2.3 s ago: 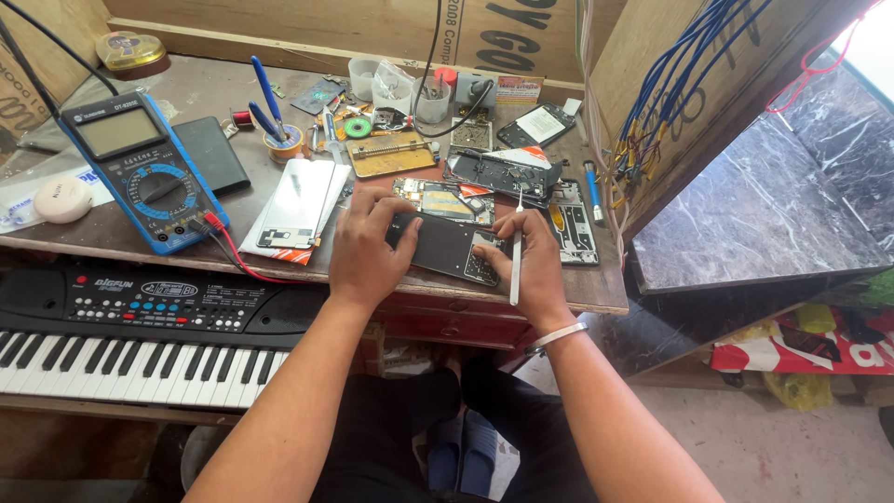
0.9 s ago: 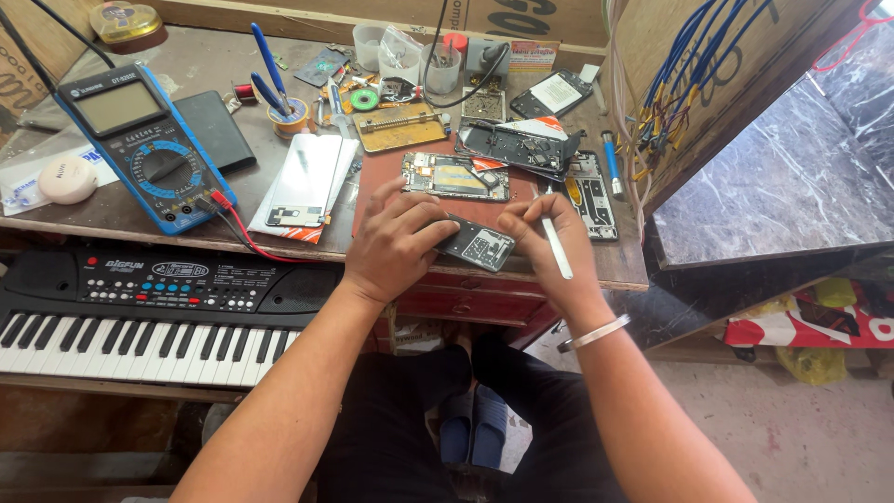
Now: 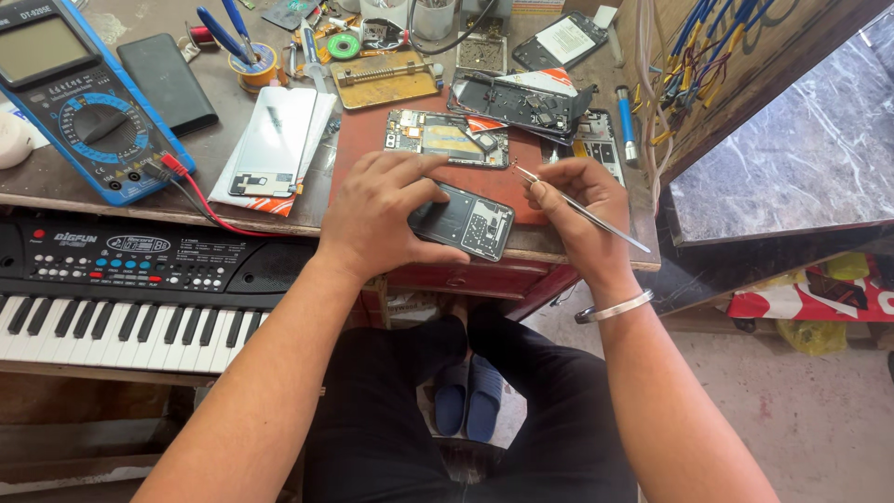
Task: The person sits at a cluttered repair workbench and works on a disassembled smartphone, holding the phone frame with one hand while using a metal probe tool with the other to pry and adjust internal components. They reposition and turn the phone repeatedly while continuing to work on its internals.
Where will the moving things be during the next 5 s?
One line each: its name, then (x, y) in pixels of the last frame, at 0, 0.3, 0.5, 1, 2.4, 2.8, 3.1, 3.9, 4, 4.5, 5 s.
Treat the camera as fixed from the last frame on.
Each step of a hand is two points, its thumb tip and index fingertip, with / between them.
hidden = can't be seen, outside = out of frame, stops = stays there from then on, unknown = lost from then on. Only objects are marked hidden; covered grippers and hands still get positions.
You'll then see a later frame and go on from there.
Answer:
dark smartphone frame with patterned end: (453, 215) (446, 208) (444, 208) (442, 209) (434, 210) stops
metal tweezers (probe tool): (581, 210) (588, 210) (584, 215) (574, 212) (561, 211) (566, 212) (565, 213) (563, 216) (560, 211) (553, 194) (546, 192)
left hand: (462, 256)/(435, 202) (469, 246)/(435, 193) (467, 248)/(433, 195) (468, 249)/(431, 198) (459, 251)/(423, 201) (460, 252)/(424, 202) (460, 251)/(424, 203) (458, 251)/(421, 209) stops
right hand: (539, 188)/(543, 175) (537, 192)/(543, 180) (531, 197)/(539, 195) (525, 199)/(536, 199) (517, 197)/(528, 200) (518, 196)/(529, 200) (520, 198)/(529, 199) (512, 199)/(525, 202) (508, 197)/(522, 200) (493, 195)/(503, 192) (495, 194)/(500, 188)

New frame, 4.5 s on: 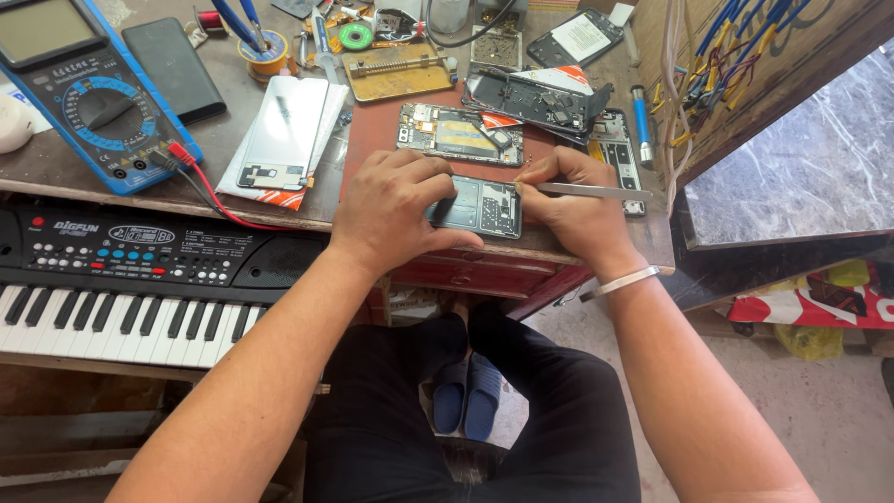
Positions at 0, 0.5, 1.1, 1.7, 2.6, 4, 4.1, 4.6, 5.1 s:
metal tweezers (probe tool): (584, 190) (578, 188) (584, 187) (545, 180) (536, 179) (537, 173) (549, 172) (540, 168) (568, 169)
right hand: (519, 189)/(530, 186) (522, 189)/(527, 182) (520, 187)/(527, 183) (495, 187)/(505, 180) (483, 183)/(488, 175) (483, 178)/(487, 171) (492, 178)/(497, 171) (483, 173)/(490, 168) (518, 162)/(532, 153)

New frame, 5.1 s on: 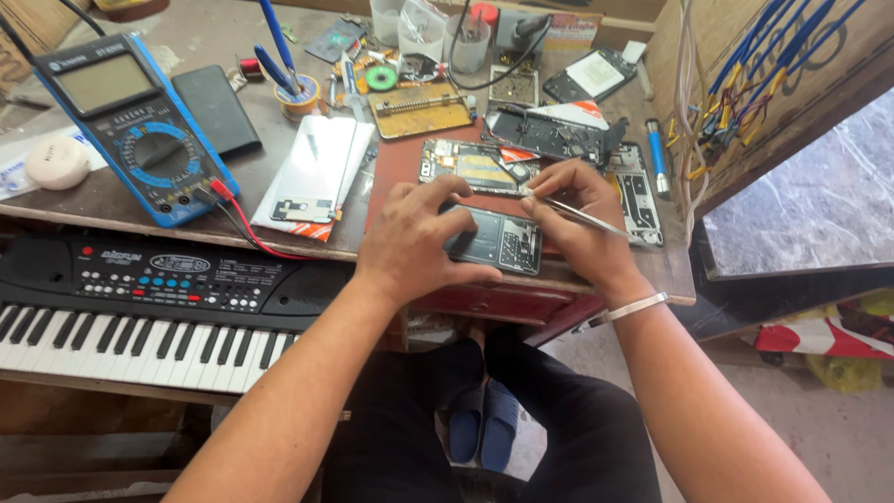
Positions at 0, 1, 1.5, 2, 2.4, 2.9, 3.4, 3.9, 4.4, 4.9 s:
dark smartphone frame with patterned end: (482, 236) (497, 256) (488, 249) (473, 247) (470, 250) (474, 253) stops
metal tweezers (probe tool): (576, 214) (625, 243) (615, 250) (584, 230) (574, 223) (600, 241) (605, 244) (600, 239) (590, 240) (589, 234)
left hand: (494, 275)/(463, 235) (478, 283)/(494, 253) (478, 285)/(486, 246) (469, 283)/(469, 248) (468, 284)/(467, 252) (471, 285)/(471, 249) stops
right hand: (528, 207)/(542, 199) (582, 213)/(598, 198) (557, 246)/(566, 242) (525, 236)/(532, 230) (531, 230)/(540, 229) (538, 247)/(545, 237) (539, 241)/(551, 243) (534, 242)/(549, 242) (527, 240)/(539, 241) (524, 240)/(535, 239)

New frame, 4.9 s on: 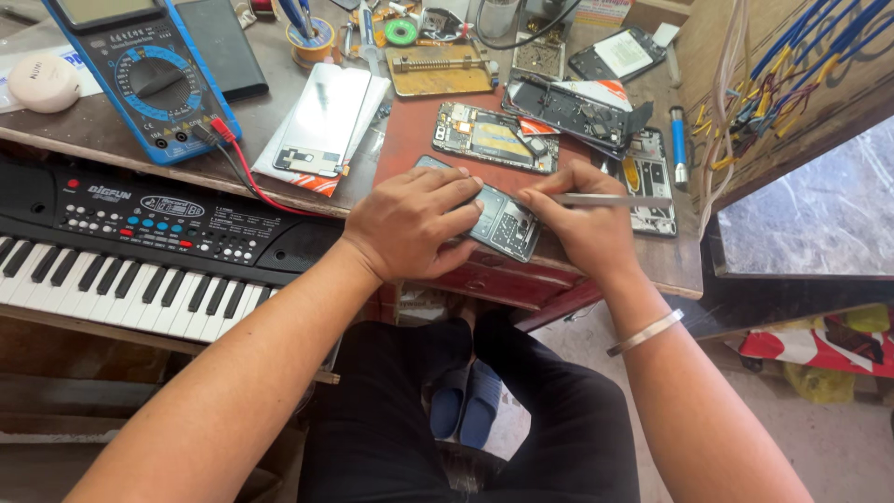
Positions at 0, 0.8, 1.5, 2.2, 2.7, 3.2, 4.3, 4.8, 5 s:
dark smartphone frame with patterned end: (476, 208) (482, 210) (479, 211) (482, 209) (482, 207) (484, 206) (499, 206) stops
metal tweezers (probe tool): (595, 200) (585, 195) (579, 193) (567, 158) (575, 186) (573, 174) (640, 210) (603, 206) (599, 194)
left hand: (469, 243)/(474, 206) (474, 246)/(480, 208) (473, 248)/(481, 208) (476, 246)/(482, 209) (477, 244)/(481, 207) (479, 244)/(485, 205) (486, 243)/(495, 205) stops
right hand: (527, 200)/(538, 201) (517, 195)/(530, 198) (513, 190)/(524, 195) (502, 184)/(518, 183) (503, 182)/(523, 186) (502, 179)/(523, 186) (606, 154)/(585, 165) (543, 200)/(545, 189) (543, 189)/(535, 175)

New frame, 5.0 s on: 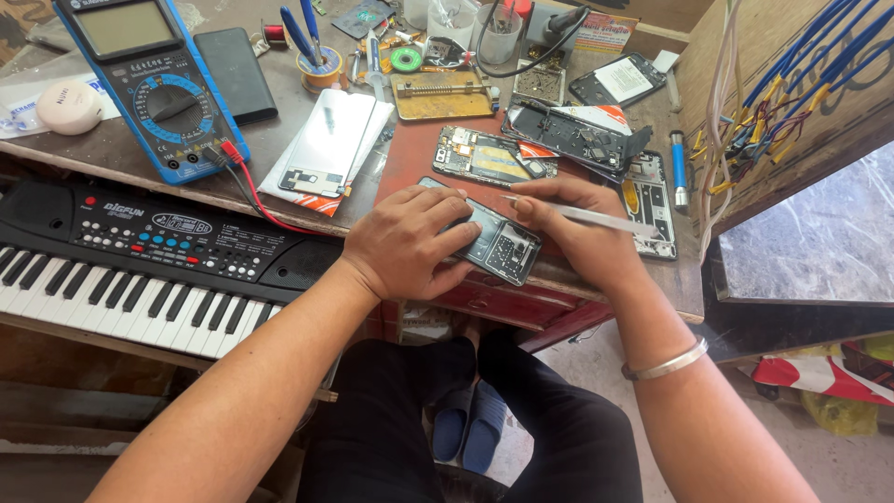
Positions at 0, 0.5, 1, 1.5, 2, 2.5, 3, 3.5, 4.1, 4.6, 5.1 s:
dark smartphone frame with patterned end: (479, 229) (479, 223) (474, 225) (469, 223) (462, 220) stops
metal tweezers (probe tool): (580, 215) (576, 203) (574, 204) (568, 202) (554, 194) (546, 193) (554, 190) (548, 192) (549, 191) (527, 175) (507, 164)
left hand: (467, 266)/(474, 226) (467, 260)/(475, 221) (465, 260)/(472, 221) (460, 259)/(468, 220) (455, 258)/(462, 219) (455, 261)/(459, 223) (456, 259)/(462, 221) (452, 261)/(459, 222) stops
right hand: (524, 210)/(518, 196) (522, 200)/(522, 190) (517, 218)/(504, 206) (507, 213)/(497, 202) (493, 204)/(485, 196) (488, 204)/(478, 194) (493, 205)/(483, 197) (489, 207)/(481, 195) (486, 207)/(473, 193) (471, 197)/(465, 185) (454, 185)/(446, 175)

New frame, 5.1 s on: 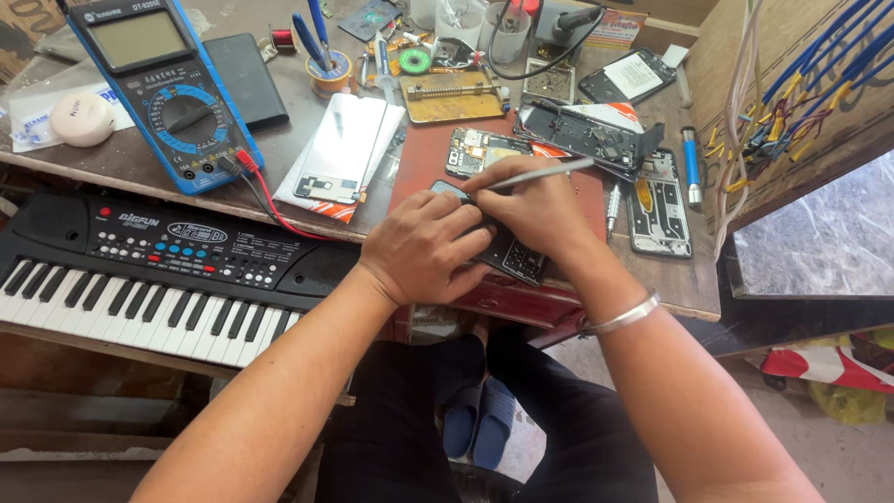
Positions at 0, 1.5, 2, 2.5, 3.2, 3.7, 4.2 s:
dark smartphone frame with patterned end: (489, 233) (486, 234) (488, 237) (482, 230) (512, 183) (513, 174) (495, 181)
metal tweezers (probe tool): (534, 175) (498, 159) (487, 159) (517, 141) (680, 198) (700, 194) (645, 220)
left hand: (481, 270)/(484, 235) (479, 268)/(478, 234) (478, 269)/(475, 235) (475, 267)/(480, 227) (500, 216)/(512, 180) (502, 198)/(520, 187) (502, 229)/(511, 192)
right hand: (481, 196)/(472, 186) (454, 185)/(446, 177) (449, 185)/(441, 176) (441, 165)/(432, 155) (623, 177)/(615, 179) (706, 149)/(634, 154) (591, 200)/(590, 188)

